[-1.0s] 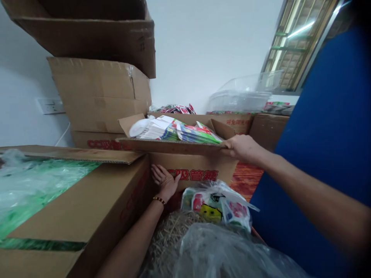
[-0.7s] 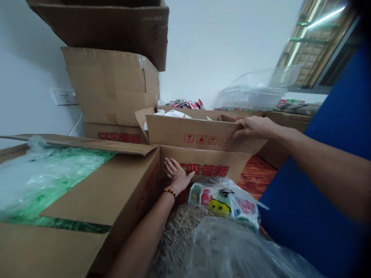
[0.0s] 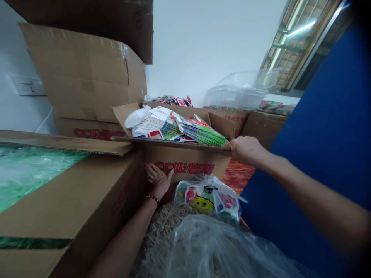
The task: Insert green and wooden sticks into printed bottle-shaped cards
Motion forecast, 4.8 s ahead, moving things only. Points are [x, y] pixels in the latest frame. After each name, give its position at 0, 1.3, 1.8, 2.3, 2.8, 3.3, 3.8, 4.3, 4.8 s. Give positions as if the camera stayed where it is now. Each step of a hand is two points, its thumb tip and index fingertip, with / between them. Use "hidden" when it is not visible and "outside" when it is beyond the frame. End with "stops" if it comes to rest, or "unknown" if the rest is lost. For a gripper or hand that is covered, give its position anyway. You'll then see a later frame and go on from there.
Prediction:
cardboard box of printed cards: [181, 148] [187, 143] [191, 144] [189, 145] [191, 144] [193, 145] [194, 144] [190, 144] [189, 145]
left hand: [172, 169]/[150, 164] [177, 173]/[156, 164] [166, 170]/[146, 167] [171, 171]/[149, 173] [170, 171]/[148, 172] [179, 177]/[157, 173] [165, 177]/[148, 175] [165, 178]/[149, 174] [157, 182]/[149, 173]
right hand: [224, 151]/[226, 150] [213, 142]/[220, 142] [237, 140]/[241, 144] [252, 134]/[244, 134] [251, 139]/[252, 143] unknown

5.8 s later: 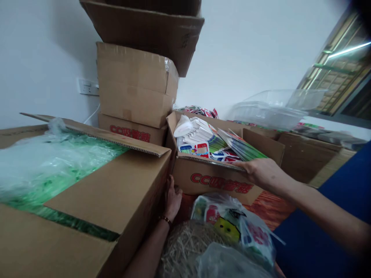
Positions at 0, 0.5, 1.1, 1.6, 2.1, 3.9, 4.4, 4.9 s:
cardboard box of printed cards: [219, 159] [228, 158] [234, 163] [216, 161] stops
left hand: [180, 188]/[171, 174] [181, 188]/[171, 174] [182, 188]/[171, 175] [193, 205]/[184, 185] unknown
right hand: [244, 168]/[236, 165] [237, 142]/[246, 130] [219, 164]/[245, 167] [213, 164]/[220, 158] outside/[6, 237] unknown

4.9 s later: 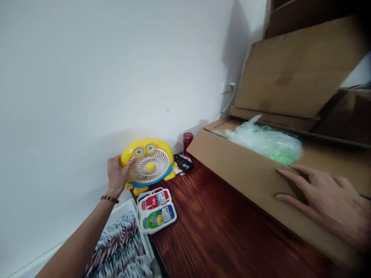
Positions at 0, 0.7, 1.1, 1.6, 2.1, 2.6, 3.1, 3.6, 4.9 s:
cardboard box of green sticks: [270, 166] [262, 164] [256, 162] [254, 160] [259, 161] [259, 162] [268, 163] [263, 164] [254, 163]
left hand: [134, 160]/[127, 157] [232, 172]/[224, 162] [279, 171]/[271, 156] [274, 169]/[269, 155] [275, 155]/[266, 162] [266, 155]/[263, 164] [273, 157]/[264, 163] [276, 157]/[264, 161] [266, 154]/[260, 156]
right hand: [279, 192]/[280, 172] [278, 186]/[284, 163] [291, 185]/[287, 170] [329, 132]/[319, 124] [336, 113]/[341, 102] [331, 97]/[346, 104] [319, 120]/[336, 120] [313, 148]/[315, 143] [337, 143]/[320, 142]

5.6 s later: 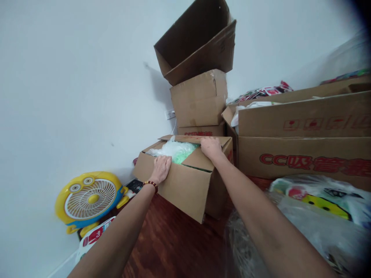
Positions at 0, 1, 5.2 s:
cardboard box of green sticks: [185, 168] [184, 167] [178, 142]
right hand: [205, 142]/[203, 143] [203, 142]/[203, 141] [207, 112]/[219, 119]

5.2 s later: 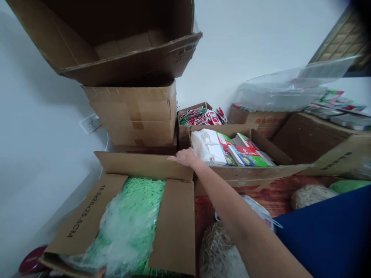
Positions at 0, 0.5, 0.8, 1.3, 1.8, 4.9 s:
cardboard box of green sticks: [133, 220] [139, 220] [142, 224] [140, 223] [136, 235] [130, 220]
right hand: [168, 157]/[179, 159] [173, 155]/[176, 154] [173, 173]/[174, 174] [168, 171]/[164, 170] [154, 213]/[158, 208] [217, 193]/[217, 189]

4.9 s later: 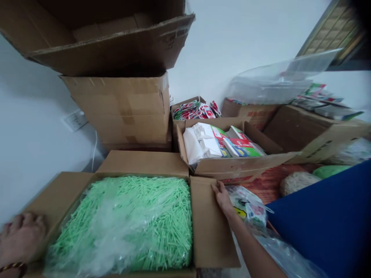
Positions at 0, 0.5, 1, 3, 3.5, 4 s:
cardboard box of green sticks: [125, 220] [128, 227] [131, 236] [99, 241] stops

